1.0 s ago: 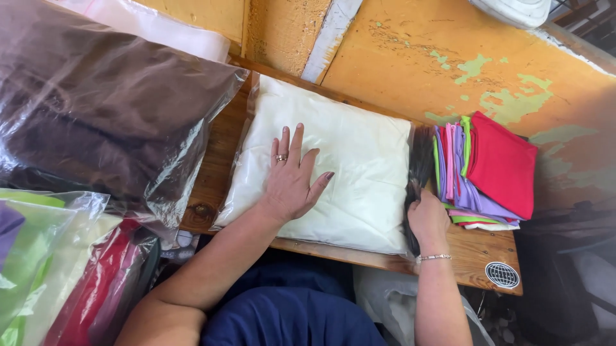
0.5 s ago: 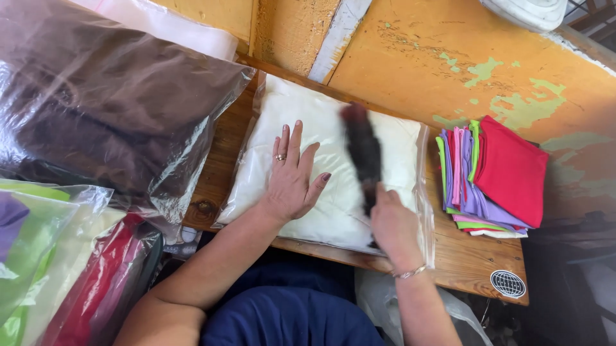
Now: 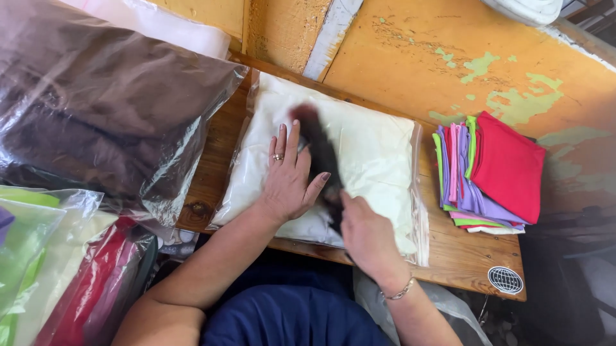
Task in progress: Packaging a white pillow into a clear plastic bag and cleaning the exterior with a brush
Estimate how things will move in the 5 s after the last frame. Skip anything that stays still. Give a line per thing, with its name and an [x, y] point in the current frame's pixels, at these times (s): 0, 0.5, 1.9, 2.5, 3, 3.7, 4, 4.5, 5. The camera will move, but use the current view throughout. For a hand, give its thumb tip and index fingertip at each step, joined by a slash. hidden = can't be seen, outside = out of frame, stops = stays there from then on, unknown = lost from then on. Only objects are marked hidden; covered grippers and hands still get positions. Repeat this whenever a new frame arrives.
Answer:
white pillow in clear plastic bag: [325, 166] [325, 166] [325, 166] [330, 173] [359, 130] [345, 156] [322, 158] stops
dark feather brush: [322, 163] [415, 171] [428, 182] [432, 159] [432, 159] [448, 202] [507, 179] [404, 155] [309, 159]
left hand: [330, 175]/[311, 146] [336, 183]/[315, 148] [321, 179]/[298, 148] [282, 150]/[259, 121] [275, 138]/[276, 137] [334, 202]/[326, 168] [337, 192]/[318, 160] [334, 183]/[317, 147] [333, 190]/[307, 132]
right hand: [352, 214]/[348, 191] [410, 189]/[412, 186] [431, 213]/[443, 203] [398, 164]/[404, 158] [469, 197]/[469, 180] [445, 221]/[461, 213] [491, 215]/[492, 210] [409, 194]/[410, 180] [341, 203]/[334, 181]

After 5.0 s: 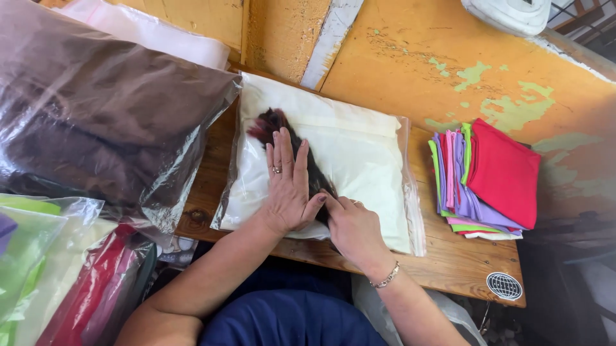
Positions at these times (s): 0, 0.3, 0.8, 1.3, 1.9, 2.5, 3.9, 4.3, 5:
white pillow in clear plastic bag: [319, 163] [319, 163] [319, 163] [319, 163] [319, 163] [319, 163] [316, 184] [316, 178] [319, 180]
dark feather brush: [306, 165] [410, 168] [299, 153] [395, 166] [420, 191] [420, 187] [340, 119] [279, 163] [340, 170]
left hand: [329, 196]/[303, 139] [328, 192]/[304, 139] [328, 193]/[305, 139] [335, 188]/[314, 142] [336, 187]/[316, 145] [337, 188]/[316, 146] [349, 223]/[336, 177] [346, 219]/[327, 163] [348, 214]/[329, 163]
right hand: [337, 210]/[331, 188] [406, 190]/[408, 178] [330, 203]/[327, 182] [390, 194]/[394, 180] [414, 204]/[422, 196] [413, 206]/[417, 194] [379, 157]/[367, 143] [340, 202]/[338, 194] [366, 223]/[367, 205]

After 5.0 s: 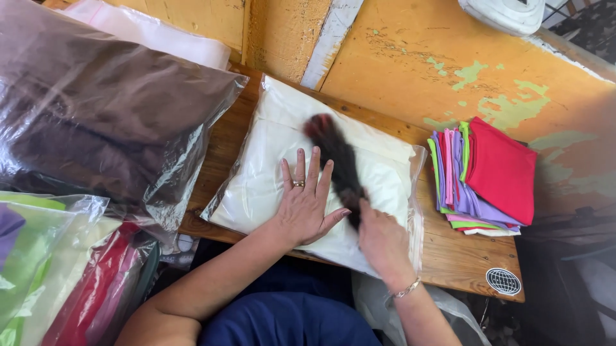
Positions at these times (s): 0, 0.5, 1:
dark feather brush: [341, 168] [421, 181] [424, 181]
left hand: [350, 211]/[330, 161] [326, 216]/[309, 179] [341, 231]/[312, 190]
right hand: [367, 221]/[367, 203] [405, 210]/[423, 205] [390, 199]/[400, 196]

